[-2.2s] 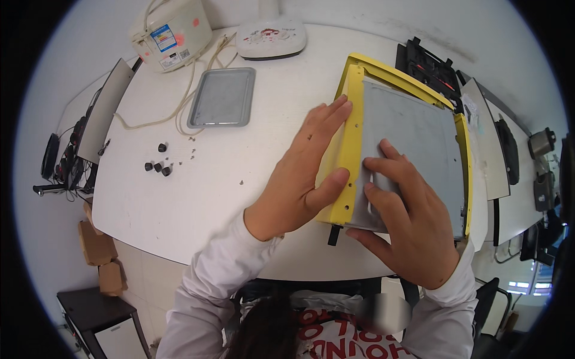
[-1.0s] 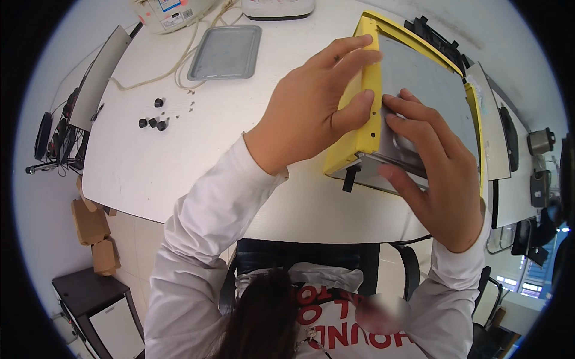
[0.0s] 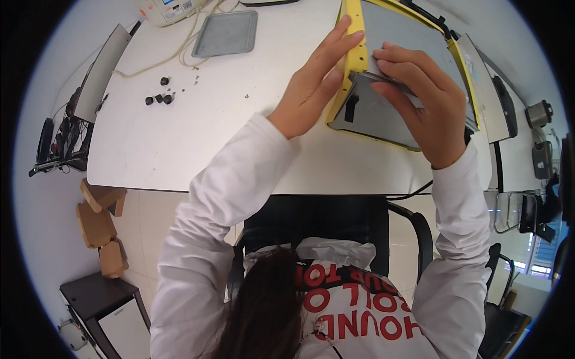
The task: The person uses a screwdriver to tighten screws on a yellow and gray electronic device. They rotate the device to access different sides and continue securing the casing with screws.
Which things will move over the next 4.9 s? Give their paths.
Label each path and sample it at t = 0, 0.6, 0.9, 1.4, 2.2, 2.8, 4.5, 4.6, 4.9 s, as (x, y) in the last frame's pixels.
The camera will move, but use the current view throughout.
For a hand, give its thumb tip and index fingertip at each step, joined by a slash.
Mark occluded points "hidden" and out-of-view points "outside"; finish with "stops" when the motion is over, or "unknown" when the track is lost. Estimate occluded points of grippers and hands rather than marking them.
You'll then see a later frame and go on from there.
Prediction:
yellow and gray toaster oven: (404, 72) (416, 76) (417, 76) (421, 71) (418, 71) (418, 71) (426, 70) stops
left hand: (345, 70)/(366, 40) (341, 88)/(365, 41) (337, 76)/(368, 44) (353, 97)/(369, 65) (334, 94)/(354, 69) (342, 106)/(355, 73) (351, 104)/(375, 84) (351, 103)/(375, 84) (354, 110)/(372, 79)
right hand: (377, 85)/(385, 67) (379, 81)/(382, 66) (381, 80)/(386, 67) (397, 88)/(397, 79) (392, 99)/(399, 89) (393, 102)/(402, 91) (386, 105)/(400, 101) stops

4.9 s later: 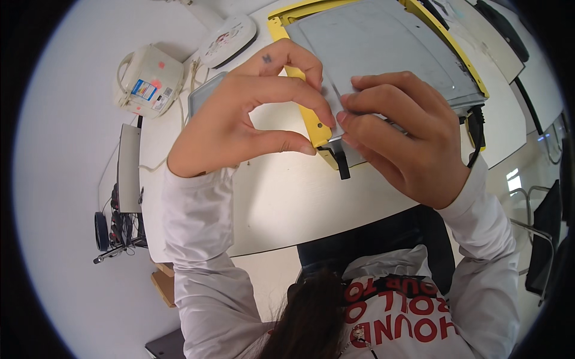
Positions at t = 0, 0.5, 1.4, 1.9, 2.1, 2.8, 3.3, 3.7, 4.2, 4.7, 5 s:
yellow and gray toaster oven: (377, 72) (375, 71) (375, 74) (371, 66) (370, 64) (375, 67) (376, 68) (379, 69) (383, 67) (380, 57) (379, 57)
left hand: (311, 170)/(318, 125) (312, 169)/(323, 121) (307, 163)/(323, 125) (319, 169)/(311, 51) (320, 173)/(309, 47) (315, 175)/(323, 116) (317, 168)/(323, 116) (323, 168)/(331, 111) (334, 158)/(349, 97) (333, 167)/(355, 102) (331, 169)/(356, 107)
right hand: (355, 135)/(359, 126) (358, 137)/(356, 123) (359, 142)/(359, 123) (360, 143)/(359, 129) (358, 145)/(360, 131) (360, 138)/(359, 129) (360, 136)/(361, 128) (358, 136)/(357, 125) (367, 140)/(369, 127) (373, 152)/(376, 138) (486, 109)/(486, 81)

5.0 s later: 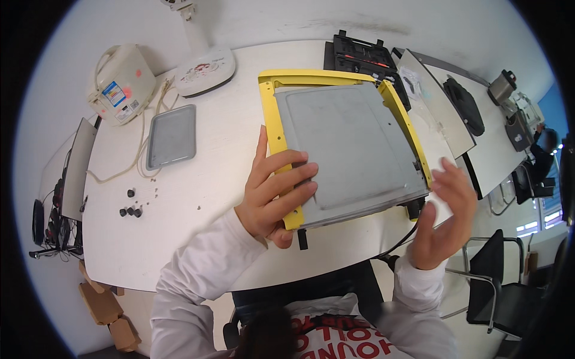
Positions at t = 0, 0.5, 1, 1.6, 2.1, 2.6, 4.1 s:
left hand: (287, 238)/(314, 185) (285, 234)/(311, 186) (285, 232)/(309, 187) (288, 230)/(316, 185) (290, 230)/(319, 181) (313, 226)/(319, 183) (300, 214)/(302, 164)
right hand: (424, 199)/(431, 180) (444, 172)/(421, 147) (443, 175)/(419, 147) (418, 172)/(420, 141) (422, 173)/(421, 140) (425, 170)/(423, 139) (413, 127)/(394, 104)

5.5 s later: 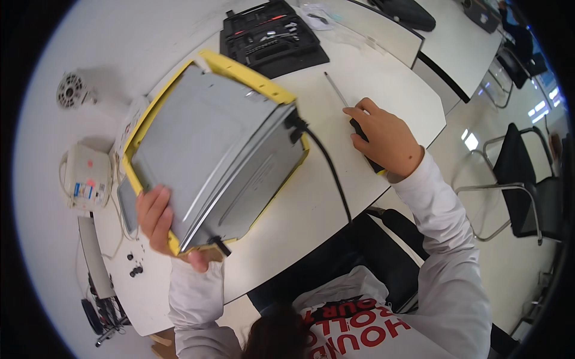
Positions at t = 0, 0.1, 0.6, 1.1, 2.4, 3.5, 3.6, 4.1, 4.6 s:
yellow and gray toaster oven: (220, 157) (220, 156) (196, 155) (173, 171) (198, 188) (209, 192) (207, 194) stops
black and yellow screwdriver: (356, 124) (367, 121) (360, 110) (382, 112) stops
small metal screw: (168, 245) (168, 245) (168, 245) (168, 245) hidden (217, 232) (217, 233) (221, 230) (224, 234)
left hand: (196, 255)/(166, 212) (191, 258)/(163, 216) (197, 272)/(159, 214) (234, 213)/(210, 199) (200, 229)/(186, 191) (203, 239)/(179, 186) (202, 240)/(178, 185) (210, 241)/(182, 189) (212, 242)/(183, 190)
right hand: (359, 133)/(350, 112) (371, 131)/(361, 112) (374, 112)/(359, 93) (376, 180)/(377, 161) (205, 269)/(203, 266) (224, 238)/(222, 238) stops

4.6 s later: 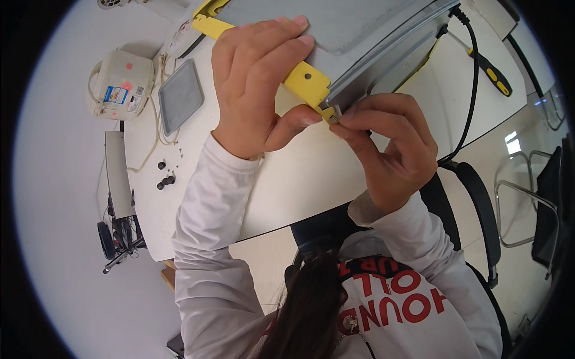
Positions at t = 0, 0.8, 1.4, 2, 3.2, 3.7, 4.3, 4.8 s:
left hand: (330, 121)/(308, 39) (329, 121)/(307, 41) (333, 123)/(310, 41) (318, 140)/(328, 41) unknown

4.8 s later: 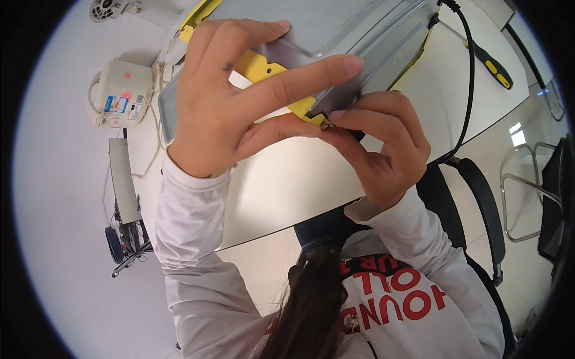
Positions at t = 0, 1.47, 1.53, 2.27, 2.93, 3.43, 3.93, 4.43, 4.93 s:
yellow and gray toaster oven: (329, 47) (325, 49) (326, 48) (327, 30) (324, 28) (333, 37) (330, 41) (331, 42) (329, 37)
black and yellow screwdriver: (481, 54) (481, 54) (481, 54) (481, 54) (496, 61) (425, 211) (405, 213) (405, 213) (400, 222)
left hand: (315, 142)/(314, 61) (324, 142)/(315, 64) (327, 141)/(318, 65) (303, 135)/(326, 76) (301, 132)/(329, 75) (300, 134)/(333, 71) (294, 131)/(333, 72) (296, 128)/(334, 69) (299, 126)/(339, 68)
right hand: (318, 134)/(335, 117) (316, 136)/(335, 124) (316, 137)/(334, 124) (388, 133)/(399, 113) (500, 77)/(505, 69) (429, 247)/(449, 215) (417, 250)/(428, 217) (415, 249)/(427, 218) (408, 262)/(425, 232)

